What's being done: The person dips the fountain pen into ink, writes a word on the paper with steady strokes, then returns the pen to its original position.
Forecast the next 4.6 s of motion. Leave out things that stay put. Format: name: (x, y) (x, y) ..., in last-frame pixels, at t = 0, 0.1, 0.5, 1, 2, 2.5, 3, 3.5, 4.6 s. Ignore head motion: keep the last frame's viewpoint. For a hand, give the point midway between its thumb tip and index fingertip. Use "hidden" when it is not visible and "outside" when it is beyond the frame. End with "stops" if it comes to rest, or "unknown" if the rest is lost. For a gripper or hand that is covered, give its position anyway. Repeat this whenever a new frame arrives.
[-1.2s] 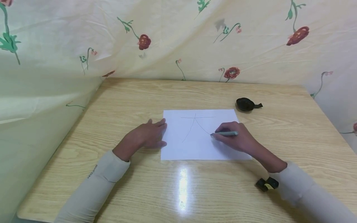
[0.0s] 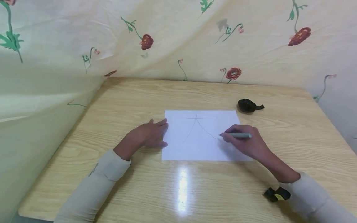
grey-green fountain pen: (236, 135) (241, 131) (255, 124) (271, 117) (274, 109) (266, 111) (261, 116) stops
right hand: (229, 136) (232, 131) (250, 119) (264, 112) (277, 104) (274, 111) (269, 123) stops

